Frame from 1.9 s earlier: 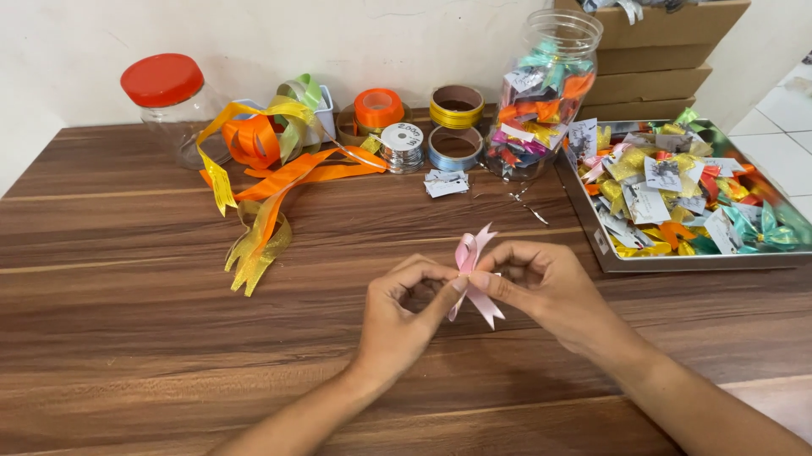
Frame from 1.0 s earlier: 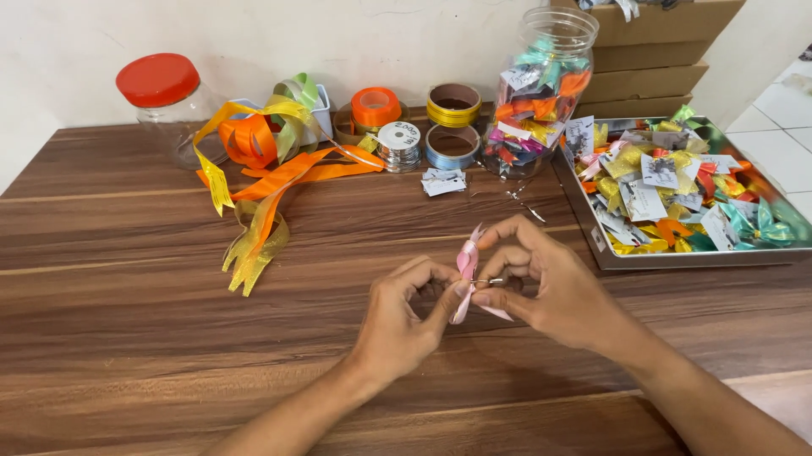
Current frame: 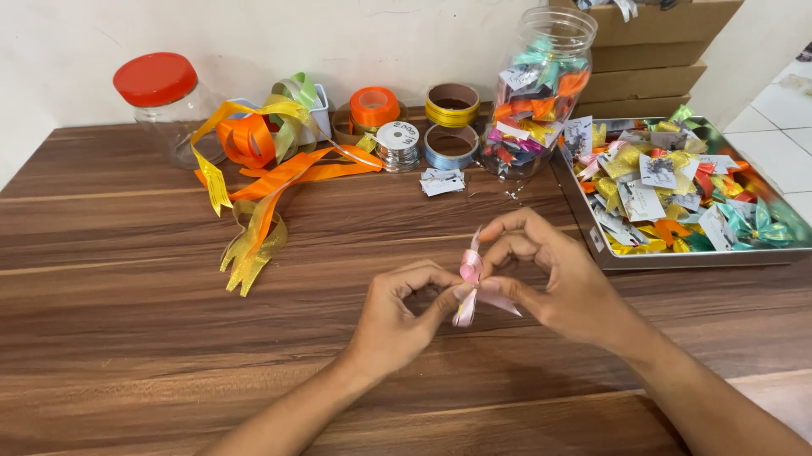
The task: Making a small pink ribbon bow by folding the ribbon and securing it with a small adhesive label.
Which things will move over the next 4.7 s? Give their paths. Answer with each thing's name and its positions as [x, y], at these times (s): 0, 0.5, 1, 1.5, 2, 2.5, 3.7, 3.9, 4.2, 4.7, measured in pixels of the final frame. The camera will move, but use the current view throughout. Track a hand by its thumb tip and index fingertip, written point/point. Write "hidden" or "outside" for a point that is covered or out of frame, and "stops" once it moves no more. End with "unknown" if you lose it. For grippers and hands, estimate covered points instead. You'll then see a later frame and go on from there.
pink ribbon bow: [472, 284] [474, 294] [474, 288] [462, 274] [436, 249] [431, 249] [447, 263] stops
small printed paper label: hidden hidden hidden hidden hidden [430, 179] [503, 247] [505, 254] [506, 249] [502, 262]
left hand: [469, 290]/[473, 293] [473, 295]/[472, 298] [469, 292]/[466, 296] [458, 287]/[460, 292] [431, 250]/[432, 254] [428, 251]/[427, 254] [442, 262]/[442, 263] stops
right hand: [477, 287]/[480, 245] [486, 293]/[491, 230] [490, 300]/[488, 241] [483, 294]/[489, 235] [492, 205]/[479, 199] [442, 189]/[433, 184] [499, 259]/[487, 246] [509, 258]/[487, 234] [521, 251]/[498, 224] [514, 304]/[498, 226]

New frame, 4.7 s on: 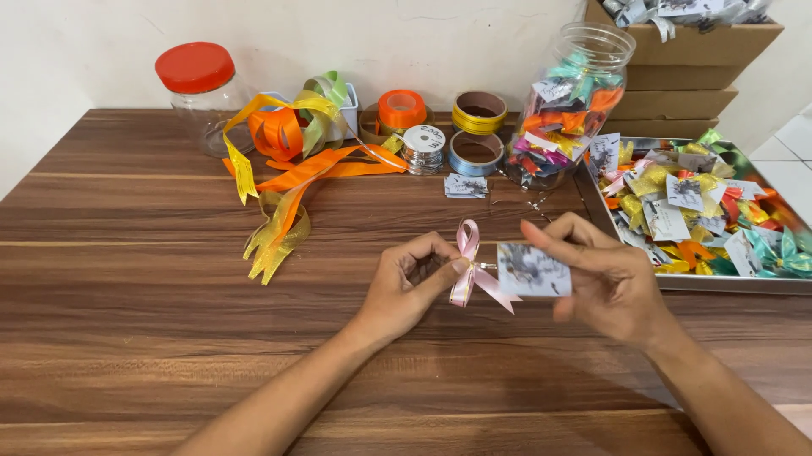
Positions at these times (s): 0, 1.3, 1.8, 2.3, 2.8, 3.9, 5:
pink ribbon bow: [471, 265] [493, 272] [500, 280] [497, 275] [487, 262] [490, 289] [489, 280]
small printed paper label: [533, 270] [517, 284] [524, 298] [522, 292] [512, 271] [519, 290] [521, 278]
left hand: [466, 264]/[465, 267] [488, 295]/[493, 295] [487, 299]/[500, 305] [488, 299]/[487, 302] [480, 276]/[474, 283] [485, 291]/[479, 301] [490, 295]/[490, 287]
right hand: [543, 312]/[531, 234] [504, 288]/[503, 278] [506, 305]/[497, 265] [500, 304]/[498, 260] [489, 318]/[504, 230] [503, 315]/[497, 256] [518, 278]/[517, 258]

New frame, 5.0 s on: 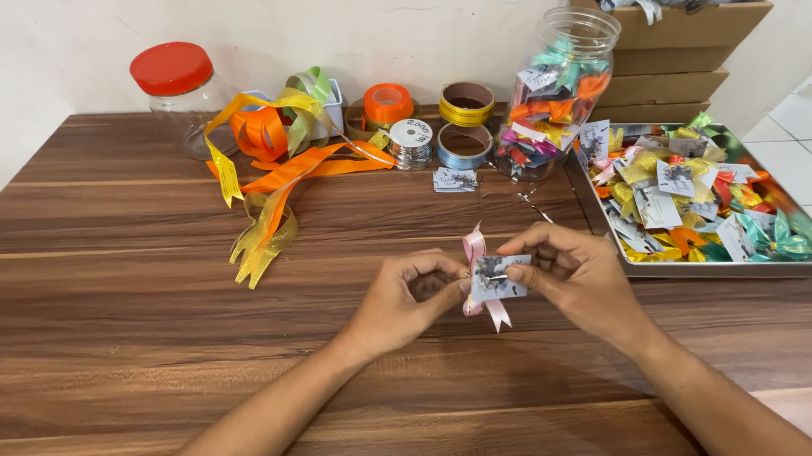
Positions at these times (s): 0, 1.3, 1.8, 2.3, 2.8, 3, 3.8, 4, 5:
pink ribbon bow: [476, 276] [481, 292] [477, 290] [484, 283] [490, 282] [489, 285] [486, 290] [477, 277] [505, 299]
small printed paper label: [500, 277] [525, 292] stops
left hand: [477, 292]/[477, 283] [474, 300]/[477, 297] [467, 295]/[472, 301] [481, 291]/[481, 292] [478, 292]/[482, 288] [479, 290]/[488, 281] [480, 290]/[483, 290] [470, 281]/[471, 276] [487, 299]/[481, 285]
right hand: [504, 273]/[503, 253] [489, 295]/[481, 286] [485, 301]/[465, 288] [492, 290]/[518, 239] [491, 287]/[503, 224] [492, 284]/[506, 223] [494, 288]/[496, 232] [497, 287]/[501, 228] [501, 299]/[508, 247]

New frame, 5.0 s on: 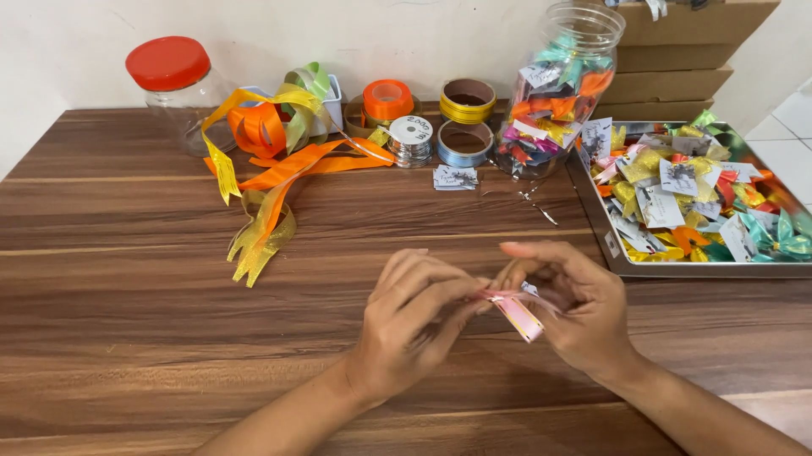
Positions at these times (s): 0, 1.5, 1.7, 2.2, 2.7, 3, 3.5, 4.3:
pink ribbon bow: [505, 301] [490, 278] [490, 279] [484, 276] [482, 285] stops
left hand: [487, 301]/[481, 288] [473, 295]/[480, 288] [478, 293]/[477, 288] [477, 286]/[474, 276] [474, 283]/[474, 280] [476, 287]/[471, 268] [474, 285]/[465, 286] [472, 287]/[471, 289]
right hand: [501, 301]/[508, 249] [484, 296]/[489, 226] [484, 295]/[494, 221] [489, 283]/[492, 228] [483, 298]/[484, 236] [483, 297]/[483, 257] [483, 288]/[479, 281] [477, 303]/[497, 263]

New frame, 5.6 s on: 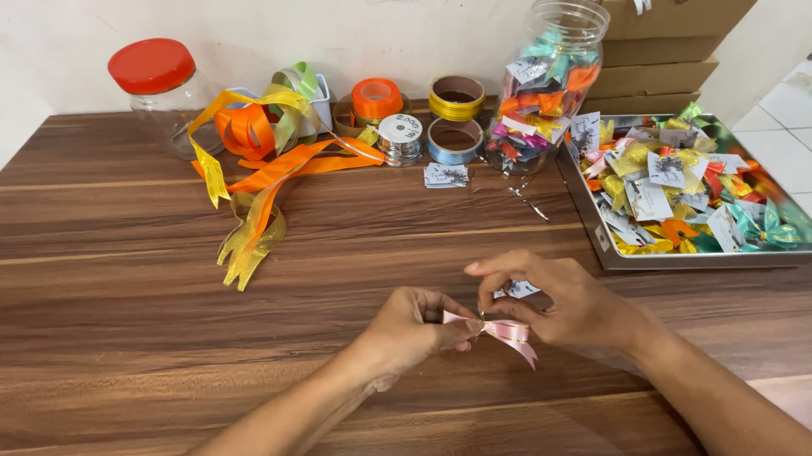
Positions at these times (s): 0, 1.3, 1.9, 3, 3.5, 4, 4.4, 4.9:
pink ribbon bow: [487, 328] [476, 290] [474, 279] [446, 269] [448, 270] [449, 270] [457, 276] [461, 279]
left hand: [480, 325]/[476, 326] [476, 296]/[473, 295] [470, 297]/[462, 284] [435, 274]/[427, 281] [440, 274]/[431, 282] [443, 275]/[425, 290] [455, 284]/[447, 269] [458, 283]/[463, 281]
right hand: [487, 312]/[471, 271] [483, 297]/[479, 290] [475, 286]/[469, 268] [459, 293]/[462, 254] [473, 284]/[472, 239] [460, 298]/[469, 279] [466, 284]/[468, 282] [469, 287]/[470, 285]

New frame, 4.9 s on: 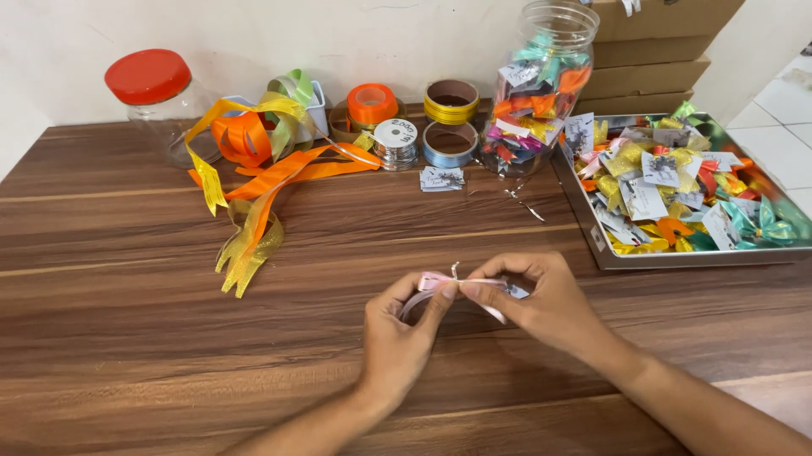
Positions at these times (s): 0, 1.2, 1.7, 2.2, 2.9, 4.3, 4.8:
pink ribbon bow: [455, 282] [460, 293] [459, 299] [465, 288] [454, 294] [453, 275] [443, 266]
small printed paper label: [515, 291] [515, 291] [515, 291] [515, 291] [515, 291] [531, 213] [464, 289]
left hand: [453, 287]/[457, 284] [457, 294]/[456, 297] [460, 300]/[459, 298] [465, 299]/[468, 284] [456, 293]/[460, 293] [445, 281]/[453, 279] [439, 277]/[442, 265]
right hand: [464, 290]/[465, 288] [468, 287]/[473, 286] [460, 289]/[466, 292] [473, 286]/[476, 282] [469, 292]/[463, 296] [530, 225]/[525, 215] [481, 302]/[480, 289]

